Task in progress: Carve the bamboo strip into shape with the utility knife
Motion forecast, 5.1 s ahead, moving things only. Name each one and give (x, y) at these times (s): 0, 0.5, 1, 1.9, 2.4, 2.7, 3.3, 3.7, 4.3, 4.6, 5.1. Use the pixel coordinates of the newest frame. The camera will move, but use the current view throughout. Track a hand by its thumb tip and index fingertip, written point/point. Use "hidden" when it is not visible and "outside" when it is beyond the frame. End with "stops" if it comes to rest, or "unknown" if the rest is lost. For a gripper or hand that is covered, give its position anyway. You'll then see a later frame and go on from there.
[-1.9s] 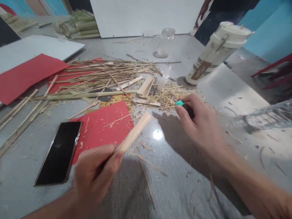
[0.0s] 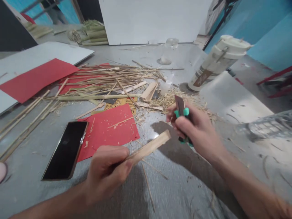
pale pointed bamboo strip: (146, 150) (139, 144) (139, 144) (140, 143) (130, 152) (123, 159) (128, 165) (127, 164) (132, 152) (130, 149) (130, 147)
green and black utility knife: (182, 117) (176, 131) (175, 132) (178, 131) (165, 146) (164, 147) (155, 151) (155, 151) (152, 148) (150, 150) (149, 151)
left hand: (130, 155)/(111, 174) (133, 153)/(130, 140) (130, 150)/(122, 141) (125, 146)/(127, 145) (123, 128)/(128, 137) (125, 132)/(128, 154) (133, 139)/(134, 157) (133, 140)/(134, 157) (135, 141)/(138, 154) (144, 152)/(136, 154) (147, 150)/(139, 153)
right hand: (171, 115)/(172, 115) (157, 137)/(162, 139) (155, 139)/(161, 140) (157, 140)/(165, 142) (160, 170)/(161, 161) (152, 158)/(160, 157) (150, 156)/(149, 157) (149, 155)/(152, 159) (147, 152)/(148, 149) (144, 153)/(148, 151) (146, 154)/(145, 150)

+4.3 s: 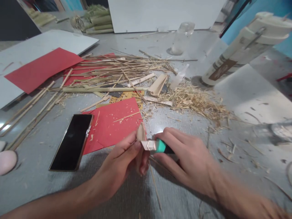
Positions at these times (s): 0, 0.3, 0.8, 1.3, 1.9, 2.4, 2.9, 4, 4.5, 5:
pale pointed bamboo strip: (140, 149) (137, 146) (138, 144) (137, 143) (133, 139) (136, 140) (136, 139) (135, 139) (134, 139) (134, 144)
green and black utility knife: (161, 147) (159, 148) (157, 149) (158, 150) (155, 144) (156, 145) (156, 145) (155, 147) stops
left hand: (143, 138)/(146, 152) (153, 150)/(143, 151) (156, 149)/(146, 150) (155, 149)/(148, 146) (149, 145)/(146, 141) (154, 145)/(147, 143) (152, 143)/(144, 146) (151, 142)/(143, 151) (150, 141)/(140, 154) (152, 147)/(142, 152)
right hand: (155, 150)/(156, 147) (152, 152)/(156, 148) (154, 152)/(153, 148) (150, 158)/(152, 147) (148, 150)/(155, 148) (146, 154)/(160, 151) (147, 149)/(159, 150) (147, 151)/(160, 154) (147, 151)/(160, 154) (148, 153)/(161, 155)

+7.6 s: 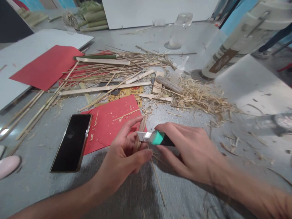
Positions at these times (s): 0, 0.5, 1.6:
left hand: (155, 149)/(144, 120) (152, 143)/(143, 120) (154, 145)/(145, 124)

